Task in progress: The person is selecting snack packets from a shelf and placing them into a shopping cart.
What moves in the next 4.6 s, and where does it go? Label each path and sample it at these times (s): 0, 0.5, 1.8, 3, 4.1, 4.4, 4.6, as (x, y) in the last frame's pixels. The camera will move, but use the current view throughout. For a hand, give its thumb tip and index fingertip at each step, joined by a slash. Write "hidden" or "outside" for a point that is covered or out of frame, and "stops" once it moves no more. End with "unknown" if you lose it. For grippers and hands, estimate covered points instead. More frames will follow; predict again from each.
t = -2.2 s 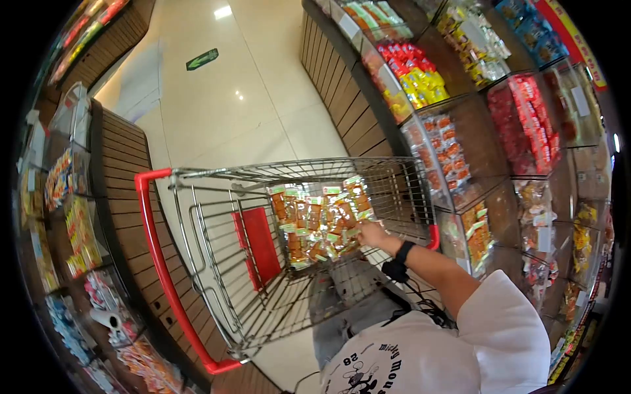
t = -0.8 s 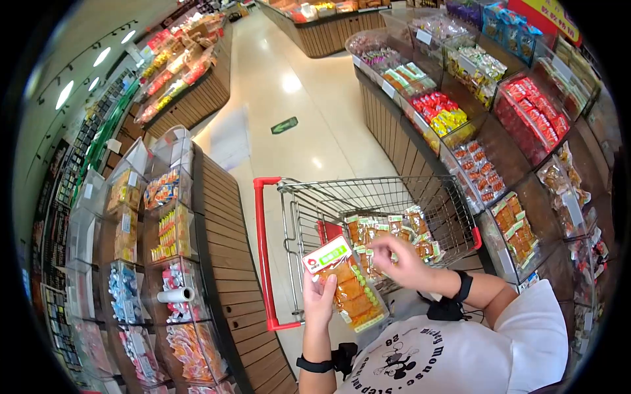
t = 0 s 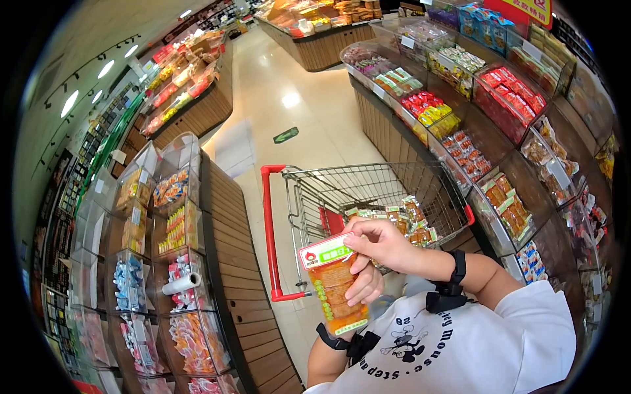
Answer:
orange dried tofu packet with green label: (335, 286) (410, 242) (493, 197) stops
left hand: (333, 261)/(351, 273) (400, 216)/(402, 221) (438, 205)/(434, 204) (433, 213)/(430, 213) (413, 216)/(411, 216) (406, 225)/(403, 225) (406, 224)/(405, 225)
right hand: (347, 241)/(353, 252) (417, 236)/(409, 231) (490, 206)/(490, 191) (505, 191)/(504, 185) (505, 206)/(509, 198) (511, 217)/(516, 208) (511, 218)/(516, 210)

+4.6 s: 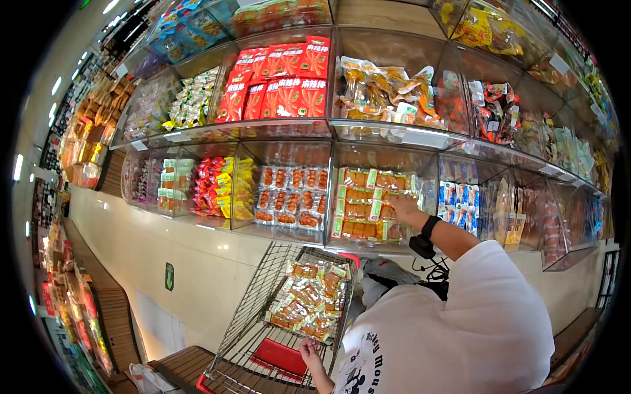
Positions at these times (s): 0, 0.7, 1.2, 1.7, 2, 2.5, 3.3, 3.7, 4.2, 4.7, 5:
orange dried tofu packet with green label: hidden hidden hidden hidden hidden hidden (295, 320) (292, 327) (266, 348) (251, 387) (272, 378)
left hand: (309, 343)/(308, 339) (313, 340)/(312, 336) (308, 354)/(308, 351) (315, 380)/(312, 378) (309, 389)/(307, 388) (309, 388)/(306, 387) (308, 386)/(306, 385) (304, 386)/(302, 383) (310, 386)/(308, 384) (245, 391)/(250, 372) (271, 377)/(289, 364)
right hand: (394, 219)/(392, 200) (394, 225)/(396, 200) (354, 254)/(348, 243) outside outside (303, 318)/(290, 310) (288, 316)/(293, 308) (287, 328)/(288, 317) (264, 348)/(261, 345) outside outside

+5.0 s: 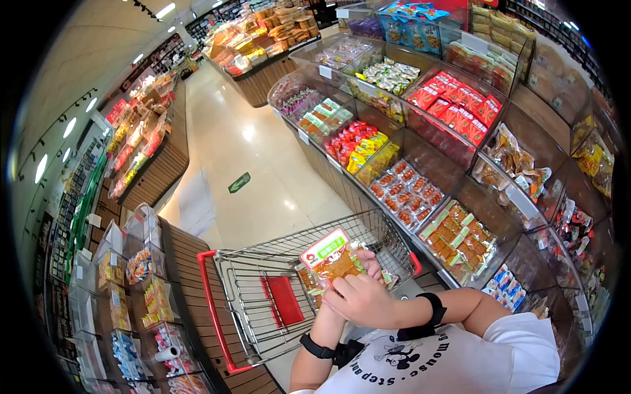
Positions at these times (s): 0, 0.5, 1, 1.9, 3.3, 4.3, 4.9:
orange dried tofu packet with green label: (335, 264) (389, 234) (475, 232) (457, 261) (455, 263) (456, 266) (463, 261)
left hand: (343, 258)/(370, 256) (391, 234)/(402, 234) (412, 256)/(414, 255) (367, 286)/(368, 285) (377, 281)/(378, 281) (448, 252)/(446, 247) (453, 250)/(454, 241)
right hand: (339, 301)/(336, 295) (407, 269)/(409, 256) (484, 246)/(484, 239) (460, 276)/(465, 254) (469, 259)/(477, 246) (467, 269)/(463, 261) (459, 275)/(461, 263)

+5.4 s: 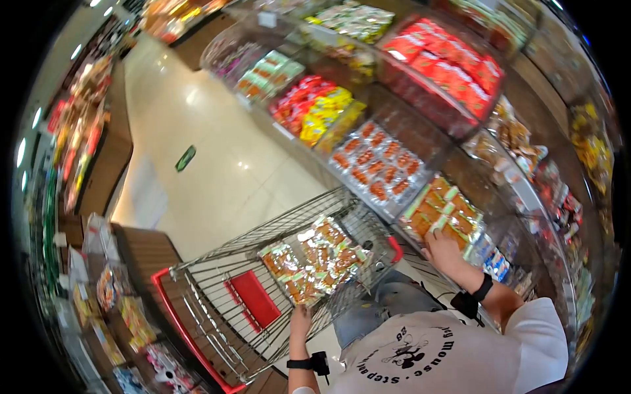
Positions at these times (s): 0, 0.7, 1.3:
orange dried tofu packet with green label: hidden (313, 254) (292, 270)
left hand: (309, 310)/(304, 306) (295, 278)/(295, 274) (274, 259)/(275, 252)
right hand: (425, 252)/(429, 239) (306, 260)/(323, 249) (299, 270)/(300, 265)

